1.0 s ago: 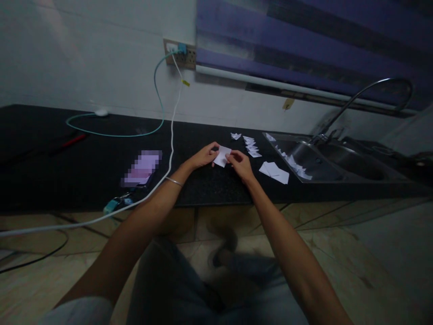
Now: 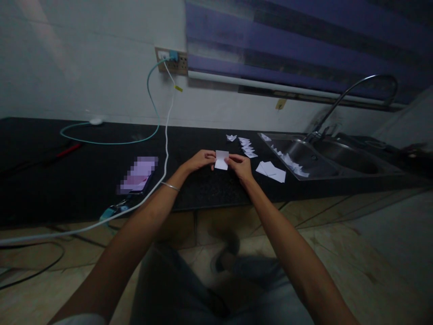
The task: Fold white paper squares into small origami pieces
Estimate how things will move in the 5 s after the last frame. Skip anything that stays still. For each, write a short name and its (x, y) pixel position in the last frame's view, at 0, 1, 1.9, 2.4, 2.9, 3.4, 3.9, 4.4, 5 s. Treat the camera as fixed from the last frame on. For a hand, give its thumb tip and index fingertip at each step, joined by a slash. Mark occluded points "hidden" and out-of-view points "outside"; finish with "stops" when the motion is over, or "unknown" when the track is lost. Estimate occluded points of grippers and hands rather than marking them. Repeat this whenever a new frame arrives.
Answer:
right hand: (225, 159)/(225, 155) (225, 156)/(224, 157) (223, 162)/(225, 158) (223, 162)/(225, 158) (223, 160)/(223, 162) (221, 163)/(220, 164) (215, 168)/(221, 155) (217, 166)/(219, 156) (224, 159)/(224, 161)

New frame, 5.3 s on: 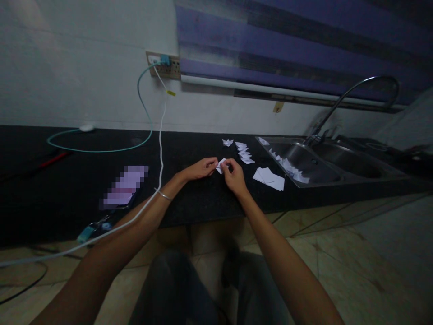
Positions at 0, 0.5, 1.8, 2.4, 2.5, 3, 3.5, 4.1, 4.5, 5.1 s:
left hand: (220, 164)/(215, 170) (221, 164)/(216, 171) (221, 166)/(216, 171) (223, 169)/(217, 173) (223, 168)/(217, 173) (219, 154)/(216, 171) (221, 165)/(213, 173) stops
right hand: (222, 163)/(222, 166) (224, 161)/(224, 165) (221, 168)/(225, 166) (221, 169)/(224, 167) (221, 168)/(224, 166) (224, 164)/(224, 167) (225, 169)/(224, 157) (224, 167)/(224, 165) (222, 167)/(220, 166) (224, 168)/(219, 167)

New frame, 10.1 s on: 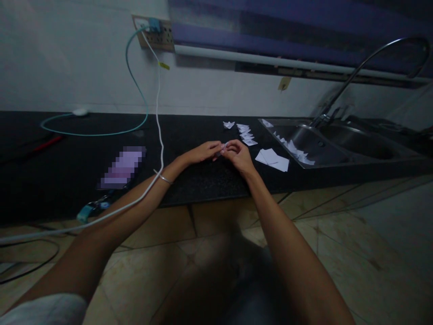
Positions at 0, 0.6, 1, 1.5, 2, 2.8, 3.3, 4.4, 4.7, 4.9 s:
white paper square: (224, 147) (222, 149) (222, 152) (221, 156) (222, 144) (221, 141) (217, 138) stops
left hand: (225, 146)/(220, 155) (225, 149)/(222, 155) (225, 152)/(223, 157) (225, 155)/(218, 163) (226, 145)/(222, 155) (223, 142)/(216, 155) (221, 141)/(220, 147) (221, 142)/(219, 150) stops
right hand: (220, 152)/(227, 146) (224, 149)/(229, 143) (222, 149)/(228, 142) (223, 148)/(233, 142) (224, 148)/(224, 145) (220, 148)/(221, 138) (216, 150)/(217, 139) (217, 152)/(217, 141) stops

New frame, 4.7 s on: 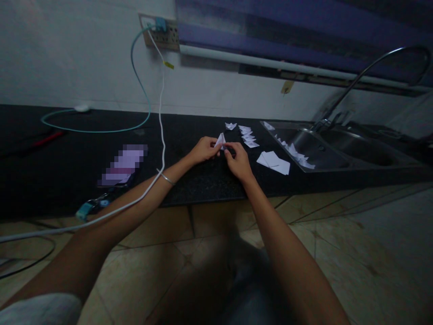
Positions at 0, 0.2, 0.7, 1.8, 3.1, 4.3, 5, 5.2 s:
left hand: (225, 144)/(220, 153) (226, 144)/(221, 154) (227, 140)/(219, 152) (225, 135)/(224, 149) (226, 138)/(226, 141) (226, 143)/(226, 138) (230, 149)/(227, 151) (229, 144)/(230, 151)
right hand: (226, 150)/(222, 146) (224, 151)/(219, 145) (223, 157)/(215, 145) (227, 146)/(229, 151) (233, 143)/(234, 145) stops

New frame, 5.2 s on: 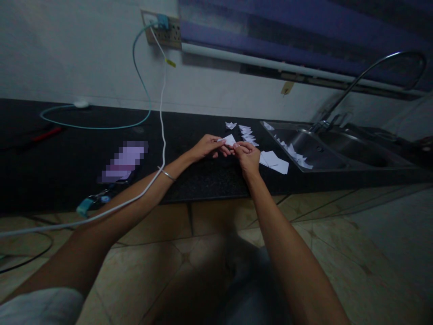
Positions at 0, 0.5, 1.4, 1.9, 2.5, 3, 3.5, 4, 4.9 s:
white paper square: (229, 142) (230, 140) (220, 142) (221, 145) (218, 144) (218, 144) (223, 143) (224, 143) (222, 139)
left hand: (230, 143)/(231, 150) (228, 138)/(228, 145) (219, 145)/(218, 142) (221, 147)/(221, 144) (219, 148)/(222, 142) (219, 148)/(221, 142) (223, 146)/(224, 141) (227, 146)/(221, 147) (225, 139)/(221, 145)
right hand: (233, 144)/(234, 145) (234, 143)/(234, 143) (223, 150)/(223, 151) (221, 153)/(221, 154) (220, 153)/(220, 154) (220, 153)/(220, 155) (226, 151)/(226, 154) (226, 152)/(226, 155) (226, 148)/(225, 147)

